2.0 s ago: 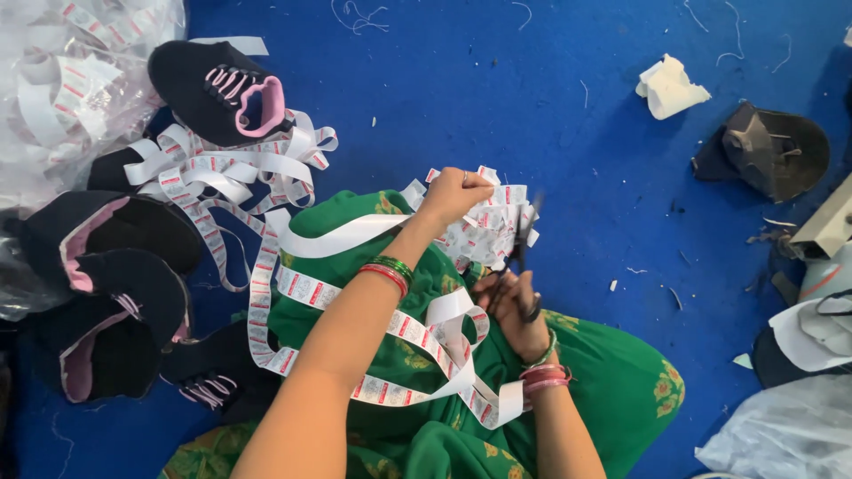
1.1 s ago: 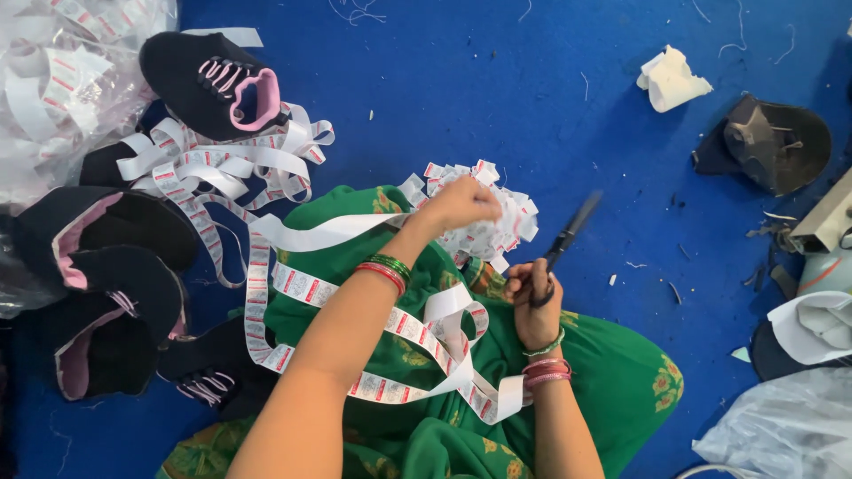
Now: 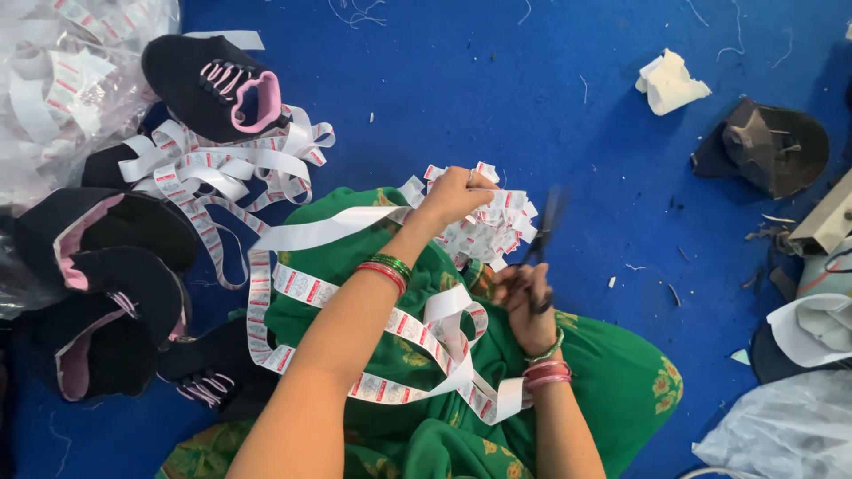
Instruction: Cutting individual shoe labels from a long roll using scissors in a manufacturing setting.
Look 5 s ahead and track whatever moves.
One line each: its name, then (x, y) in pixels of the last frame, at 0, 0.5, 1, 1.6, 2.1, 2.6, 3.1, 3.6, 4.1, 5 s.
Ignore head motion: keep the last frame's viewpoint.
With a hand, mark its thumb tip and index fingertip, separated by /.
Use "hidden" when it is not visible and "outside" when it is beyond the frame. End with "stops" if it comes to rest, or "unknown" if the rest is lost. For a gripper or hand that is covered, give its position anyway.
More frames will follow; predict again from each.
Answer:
black scissors: (539, 247) (501, 247) (555, 248) (501, 248) (549, 245) (501, 247) (527, 247) (517, 252) (504, 246) (499, 251)
left hand: (494, 202)/(496, 198) (492, 200)/(497, 196) (494, 217)/(497, 212) (495, 201)/(496, 198) (497, 214)/(501, 205) (494, 199)/(496, 194) (505, 239)/(508, 237) (494, 193)/(497, 191) (499, 200)/(498, 199) (493, 199)/(492, 197)
right hand: (537, 266)/(503, 277) (489, 282)/(479, 294) (543, 265)/(514, 275) (490, 282)/(481, 295) (537, 265)/(512, 275) (498, 277)/(475, 285) (509, 273)/(495, 282) (527, 270)/(487, 283) (493, 281)/(485, 293) (497, 279)/(477, 287)

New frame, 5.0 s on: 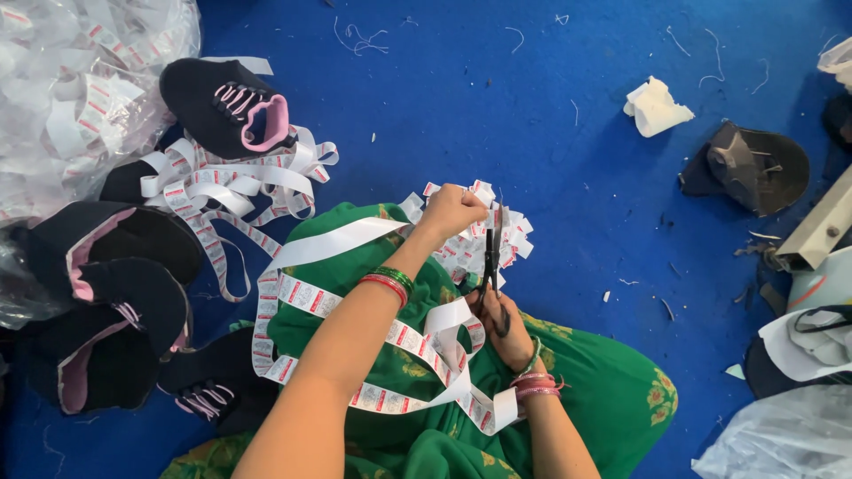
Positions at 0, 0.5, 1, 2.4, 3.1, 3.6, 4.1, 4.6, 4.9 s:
black scissors: (491, 263) (525, 259) (497, 264) (494, 260) (560, 260) (494, 258) (523, 260) (507, 272) (496, 261)
left hand: (484, 213)/(483, 212) (494, 265)/(495, 260) (487, 205)/(486, 202) (490, 210)/(491, 205) (490, 222)/(487, 221) (487, 213)/(485, 208) (499, 253)/(499, 250) (485, 207)/(484, 205) (485, 218)/(488, 216)
right hand: (490, 291)/(471, 300) (503, 284)/(491, 292) (505, 287)/(479, 297) (490, 291)/(474, 301) (538, 275)/(520, 284) (492, 290)/(476, 301) (504, 287)/(493, 296) (514, 291)/(485, 300) (488, 294)/(472, 303)

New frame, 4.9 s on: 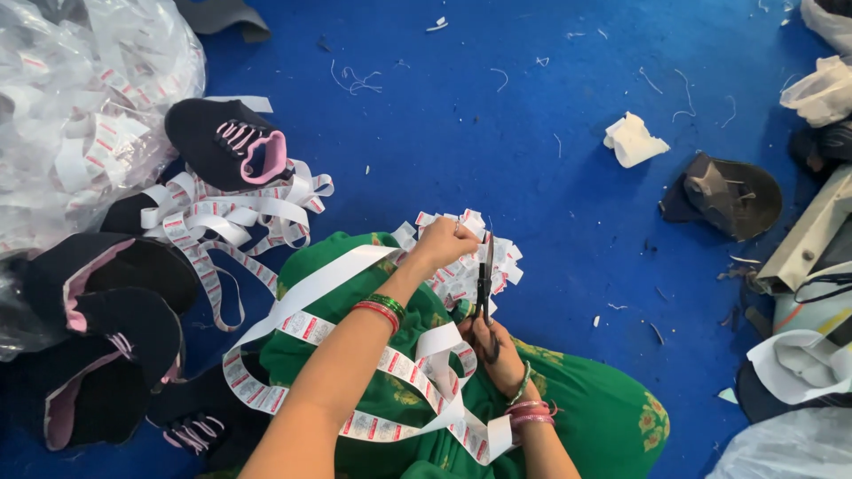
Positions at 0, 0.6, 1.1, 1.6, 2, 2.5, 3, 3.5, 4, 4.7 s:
black scissors: (485, 287) (484, 289) (483, 290) (520, 281) (480, 289) (482, 292) (517, 290) (484, 289) (542, 292) (486, 293)
long white printed label strip: (333, 273) (330, 275) (328, 275) (329, 278) (328, 280) (329, 283) (329, 287) (328, 288) stops
left hand: (473, 246)/(476, 244) (473, 241)/(478, 237) (471, 245)/(476, 241) (476, 245)/(478, 240) (471, 239)/(471, 239) (474, 251)/(474, 247) (476, 239)/(476, 231) (479, 240)/(480, 238) (478, 276)/(479, 275) (474, 241)/(479, 241)
right hand: (478, 320)/(463, 329) (484, 317)/(465, 328) (474, 321)/(469, 335) (516, 301)/(489, 313) (481, 317)/(461, 327) (473, 320)/(467, 333) (518, 308)/(488, 318) (477, 321)/(466, 331) (516, 303)/(505, 312) (478, 325)/(470, 334)

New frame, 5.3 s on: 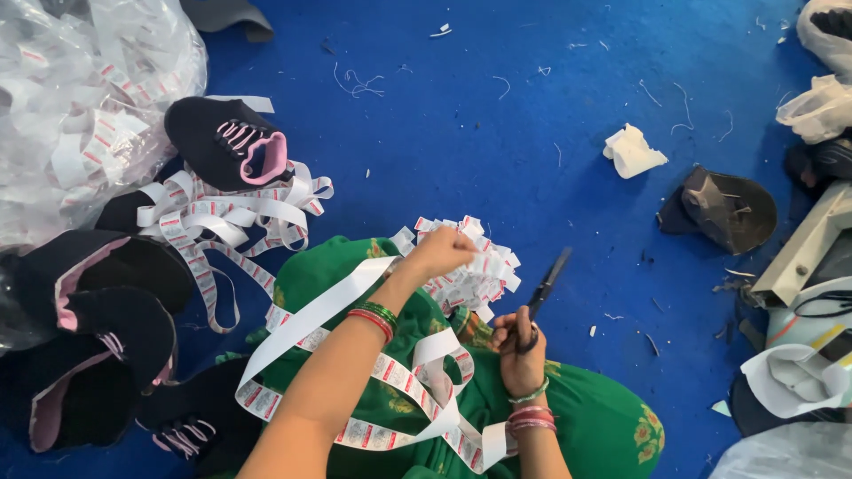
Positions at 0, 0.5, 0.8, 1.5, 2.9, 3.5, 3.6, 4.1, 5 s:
black scissors: (539, 298) (481, 300) (483, 299) (492, 305) (484, 299) (499, 295) (522, 293) (488, 303) (537, 298)
long white printed label strip: (328, 301) (327, 302) (327, 303) (325, 304) (328, 314) (331, 313) (336, 318) (334, 316) (329, 318)
left hand: (474, 264)/(475, 263) (475, 250)/(476, 247) (475, 253)/(475, 251) (476, 245)/(478, 242) (476, 241)/(472, 239) (485, 268)/(484, 266) (489, 293)/(488, 290) (472, 240)/(470, 238) (472, 276)/(472, 275)
right hand: (522, 313)/(506, 319) (477, 330)/(463, 339) (474, 331)/(469, 343) (499, 325)/(471, 334) (484, 328)/(464, 333) (483, 321)/(473, 332) (500, 316)/(488, 325) (493, 327)/(465, 335) (514, 314)/(500, 321)

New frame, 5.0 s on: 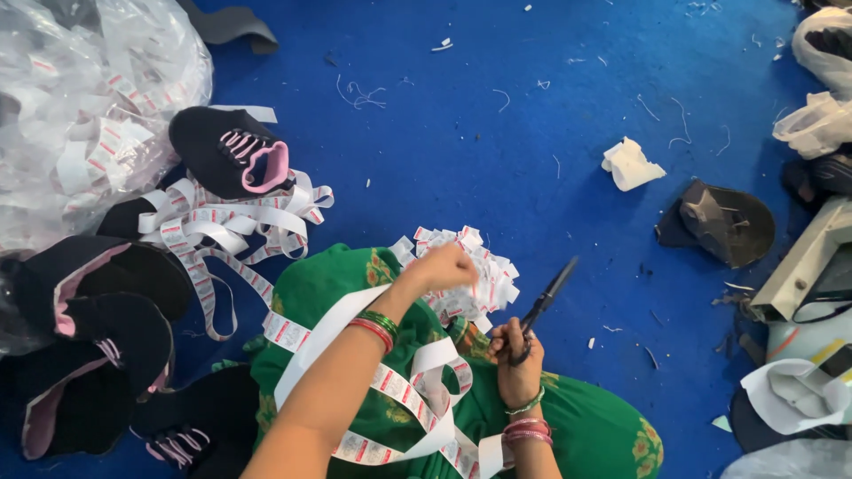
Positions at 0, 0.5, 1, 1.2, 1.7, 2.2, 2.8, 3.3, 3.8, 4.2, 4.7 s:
black scissors: (538, 309) (480, 308) (520, 306) (550, 308) (609, 326) (559, 302) (584, 301) (553, 305) (518, 308) (480, 310) (512, 308)
long white printed label strip: (330, 326) (333, 322) (336, 323) (324, 326) (287, 165) (326, 207) (336, 215) (359, 231) (315, 226) stops
left hand: (474, 285)/(474, 285) (476, 257)/(476, 255) (484, 312)/(483, 308) (456, 321)/(467, 303) (57, 28)/(51, 21) unknown
right hand: (515, 324)/(501, 331) (478, 336)/(461, 345) (495, 326)/(486, 335) (516, 323)/(515, 330) (582, 326)/(580, 333) (531, 313)/(528, 318) (548, 325)/(550, 326) (526, 332)/(525, 335) (525, 332)/(487, 339) (477, 338)/(459, 346) (493, 330)/(482, 337)

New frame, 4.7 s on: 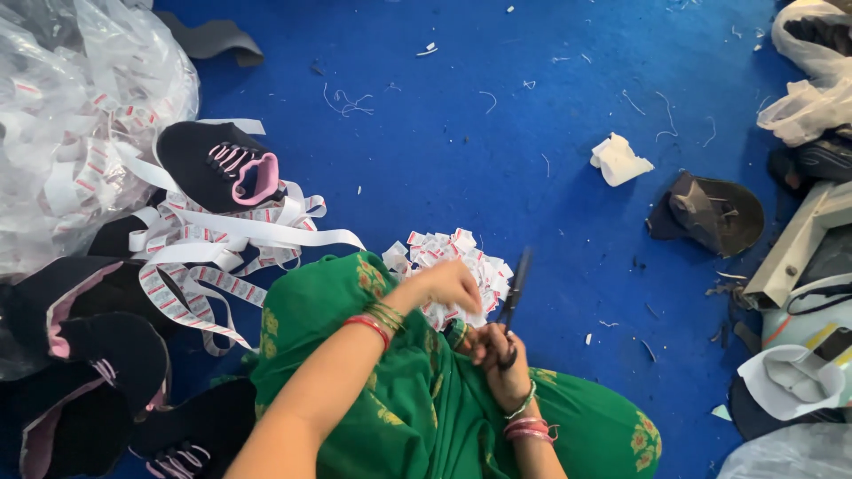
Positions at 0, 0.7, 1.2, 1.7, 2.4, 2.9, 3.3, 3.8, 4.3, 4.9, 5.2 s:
black scissors: (510, 306) (544, 299) (481, 308) (485, 305) (477, 322) (480, 313) (535, 308) (474, 310) (536, 301) (476, 317) (474, 312)
left hand: (474, 301)/(475, 296) (480, 292)/(478, 291) (469, 250)/(469, 250) (474, 266)/(473, 264) (463, 255)/(464, 254) (470, 271)/(471, 266) (466, 274)/(468, 272) (467, 260)/(469, 258) (479, 317)/(477, 312) (469, 259)/(468, 258) (467, 261)/(467, 258)
right hand: (492, 329)/(481, 337) (516, 316)/(509, 320) (487, 329)/(461, 345) (476, 331)/(469, 342) (487, 339)/(461, 352) (471, 338)/(461, 347) (523, 324)/(504, 331) (471, 337)/(455, 349) (504, 322)/(494, 328) (479, 338)/(457, 352) (471, 341)/(456, 351)

